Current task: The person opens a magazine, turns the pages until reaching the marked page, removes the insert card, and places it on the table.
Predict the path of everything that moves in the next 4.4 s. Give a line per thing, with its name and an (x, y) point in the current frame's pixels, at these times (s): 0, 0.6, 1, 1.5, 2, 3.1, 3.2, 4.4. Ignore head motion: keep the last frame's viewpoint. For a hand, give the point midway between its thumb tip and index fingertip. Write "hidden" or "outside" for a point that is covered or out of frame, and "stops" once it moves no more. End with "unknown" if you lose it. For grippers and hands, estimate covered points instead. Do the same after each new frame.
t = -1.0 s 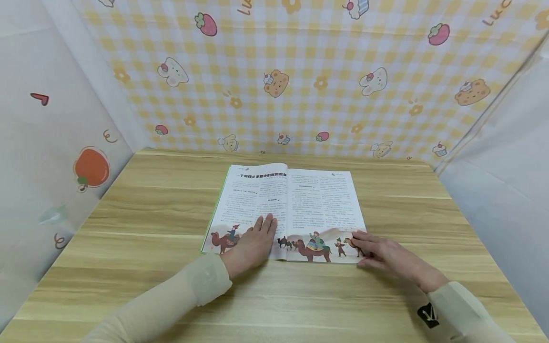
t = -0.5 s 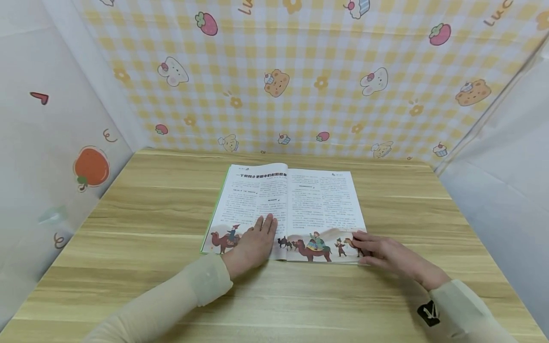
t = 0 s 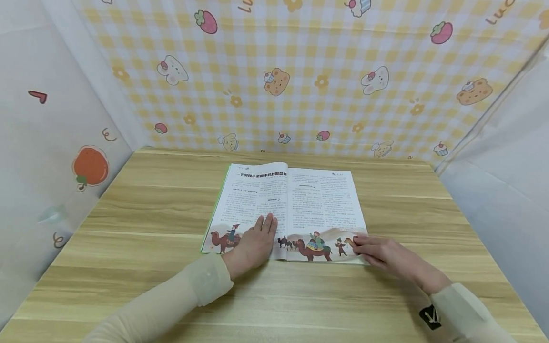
left hand: (269, 232) (271, 230) (281, 231) (290, 232) (334, 236) (313, 210) (303, 212) (275, 216)
right hand: (357, 255) (360, 255) (360, 247) (361, 239) (358, 237) (359, 235) (355, 239) (351, 252)

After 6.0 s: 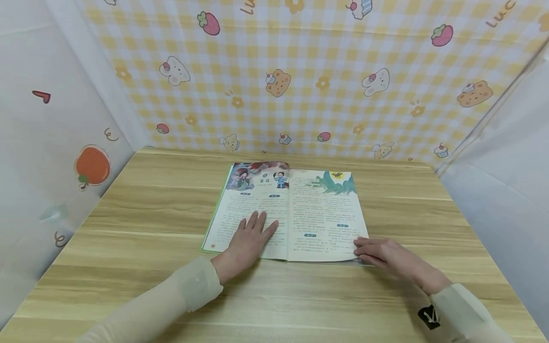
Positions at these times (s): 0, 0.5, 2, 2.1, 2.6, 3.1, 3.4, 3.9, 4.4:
left hand: (265, 233) (269, 232) (337, 238) (338, 236) (335, 225) (316, 214) (303, 213) (288, 204) (289, 200)
right hand: (357, 259) (360, 259) (357, 234) (356, 233) (354, 232) (354, 231) (348, 247) (347, 251) (346, 252)

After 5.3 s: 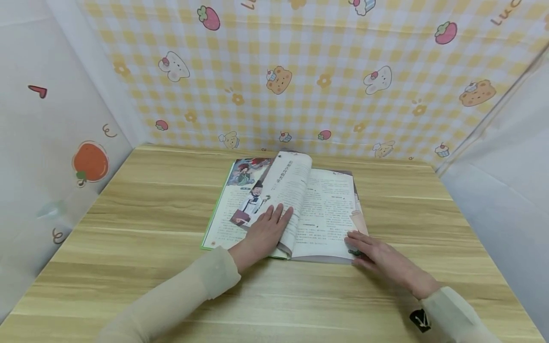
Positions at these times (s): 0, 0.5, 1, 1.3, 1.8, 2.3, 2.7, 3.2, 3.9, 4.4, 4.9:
left hand: (281, 220) (267, 225) (270, 229) (269, 231) (272, 230) (273, 231) (273, 231) (273, 231) (275, 232) stops
right hand: (347, 252) (347, 251) (348, 252) (347, 253) (348, 254) (350, 254) (354, 255) (356, 255) (357, 250) (357, 242) (356, 238)

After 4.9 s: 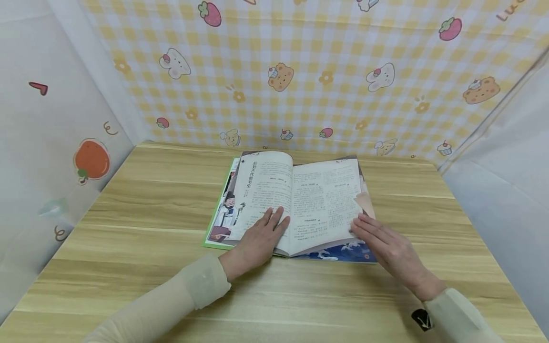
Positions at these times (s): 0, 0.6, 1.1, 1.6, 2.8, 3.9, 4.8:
left hand: (279, 228) (289, 225) (332, 233) (340, 225) (309, 210) (295, 219) (273, 229)
right hand: (357, 237) (356, 234) (355, 233) (357, 232) (354, 248) (353, 253) (354, 253)

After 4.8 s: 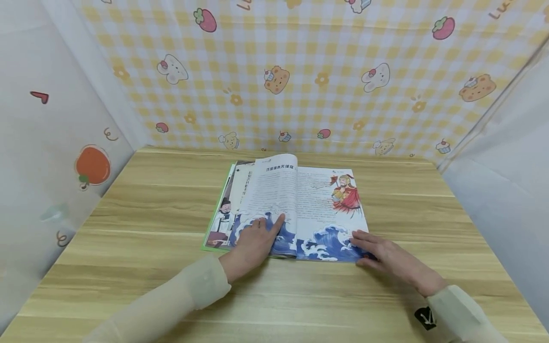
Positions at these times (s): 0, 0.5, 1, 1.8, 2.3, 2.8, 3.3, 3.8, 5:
right hand: (353, 253) (353, 252) (355, 251) (358, 252) (358, 251) (360, 248) (361, 242) (360, 238) (359, 235)

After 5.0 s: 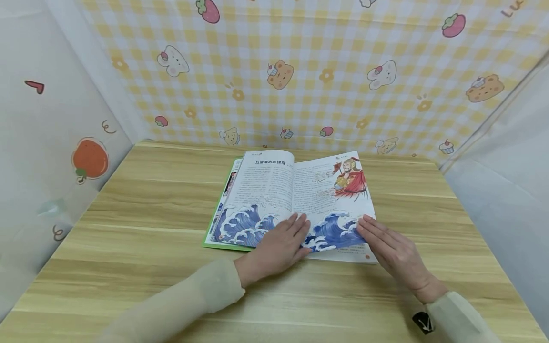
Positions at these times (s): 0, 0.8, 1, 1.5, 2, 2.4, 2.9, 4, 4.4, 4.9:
left hand: (307, 237) (341, 237) (341, 234) (342, 224) (319, 201) (288, 194) (278, 204) (271, 221) (263, 230) (261, 233)
right hand: (362, 237) (360, 235) (359, 234) (357, 233) (363, 229) (354, 238) (352, 248) (352, 252) stops

